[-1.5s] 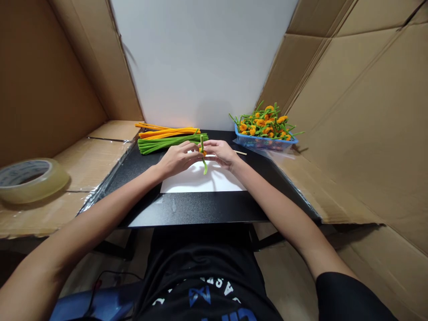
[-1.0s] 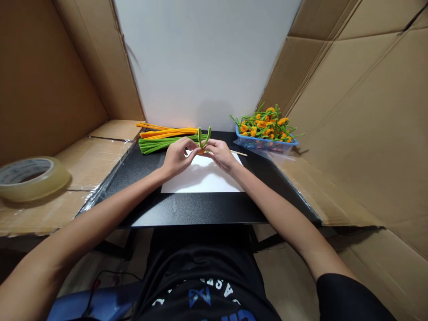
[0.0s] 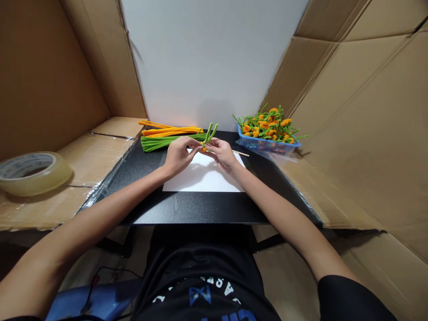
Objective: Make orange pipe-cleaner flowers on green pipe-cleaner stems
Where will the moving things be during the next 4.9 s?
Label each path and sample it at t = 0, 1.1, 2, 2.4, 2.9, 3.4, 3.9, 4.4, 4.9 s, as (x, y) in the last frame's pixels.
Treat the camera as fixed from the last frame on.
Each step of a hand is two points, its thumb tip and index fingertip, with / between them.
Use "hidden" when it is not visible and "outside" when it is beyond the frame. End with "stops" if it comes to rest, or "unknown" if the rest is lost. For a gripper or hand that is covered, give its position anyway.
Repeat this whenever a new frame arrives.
left hand: (204, 147)/(200, 147) (202, 146)/(198, 152) (206, 152)/(201, 150) (208, 154)/(201, 150) (205, 152)/(199, 147) (203, 153)/(198, 149) (201, 152)/(195, 147) (203, 148)/(198, 145) (204, 147)/(197, 146)

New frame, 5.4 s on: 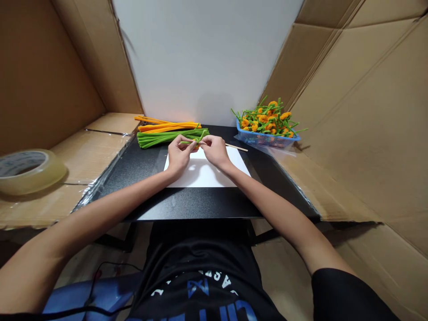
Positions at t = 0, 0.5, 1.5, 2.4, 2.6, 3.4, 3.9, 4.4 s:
left hand: (201, 141)/(192, 144) (204, 148)/(198, 145) (204, 148)/(196, 142) (206, 153)/(198, 145) (204, 154)/(200, 147) (202, 143)/(194, 141) (201, 144)/(200, 138) (199, 151)/(202, 150)
right hand: (199, 142)/(200, 147) (200, 145)/(205, 147) (203, 145)/(202, 146) (202, 146)/(203, 148) (202, 146)/(203, 149) (196, 144)/(198, 139) stops

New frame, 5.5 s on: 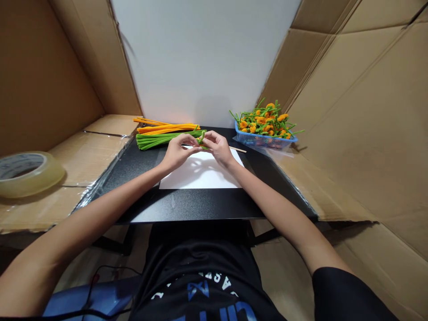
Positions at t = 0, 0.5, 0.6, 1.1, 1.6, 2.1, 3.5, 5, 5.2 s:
left hand: (205, 148)/(197, 146) (201, 146)/(195, 139) (201, 146)/(195, 139) (203, 146)/(196, 140) (204, 147)/(196, 141) (204, 151)/(198, 144) (205, 150)/(200, 146) (196, 139)/(191, 138) (199, 142)/(194, 140)

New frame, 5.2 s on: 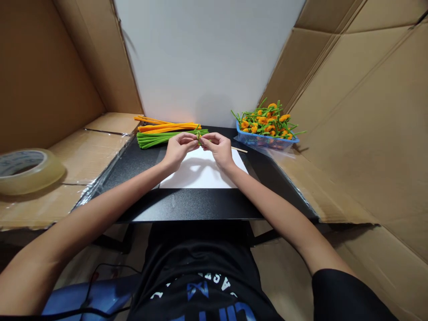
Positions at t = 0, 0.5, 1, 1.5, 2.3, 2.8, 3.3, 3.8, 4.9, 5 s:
left hand: (200, 142)/(195, 139) (204, 144)/(196, 137) (203, 142)/(195, 137) (203, 145)/(198, 141) (200, 143)/(195, 140) (200, 143)/(195, 139) (202, 144)/(194, 144) (200, 146)/(193, 149) (201, 142)/(196, 140) (201, 142)/(197, 140)
right hand: (198, 137)/(202, 138) (201, 134)/(204, 136) (199, 140)/(195, 139) (199, 142)/(199, 143) (203, 142)/(198, 142) (204, 142)/(199, 143) (202, 144)/(202, 147) (201, 142)/(206, 146) (199, 137)/(203, 141) (198, 137)/(203, 140)

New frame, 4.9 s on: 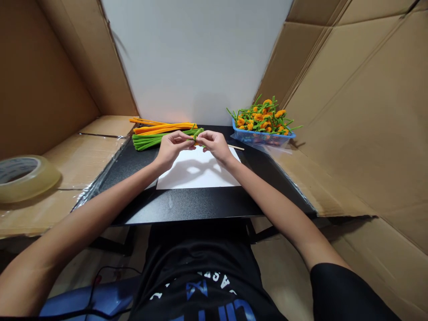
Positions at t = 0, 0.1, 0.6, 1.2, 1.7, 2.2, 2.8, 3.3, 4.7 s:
right hand: (194, 137)/(198, 140) (193, 137)/(198, 139) (192, 139)/(198, 137) (193, 138)/(198, 139) (194, 142)/(197, 141) (192, 141)/(198, 141) (189, 142)/(198, 143) (198, 141)/(197, 135) (194, 149)/(189, 146)

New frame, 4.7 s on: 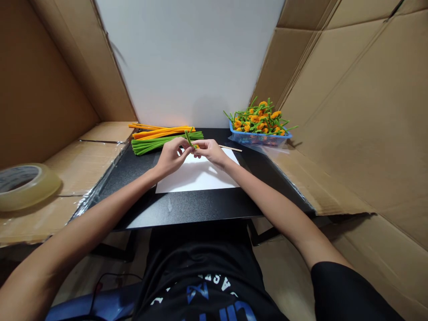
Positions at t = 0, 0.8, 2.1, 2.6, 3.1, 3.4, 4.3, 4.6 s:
orange pipe-cleaner flower with green stem: (193, 145) (189, 146) (192, 144) (189, 145) (191, 144) (191, 145) (184, 153) (182, 152)
left hand: (195, 148)/(191, 150) (190, 146)/(188, 149) (194, 148)/(190, 143) (190, 147)/(189, 142) (193, 147)/(193, 144) (193, 148)/(194, 146) (176, 129)/(182, 153) (174, 125)/(177, 151)
right hand: (192, 152)/(187, 149) (191, 149)/(191, 147) (191, 146)/(193, 146) (190, 147)/(190, 149) (191, 143)/(194, 148) (190, 144)/(192, 146) (185, 156)/(188, 155) (183, 157)/(186, 153)

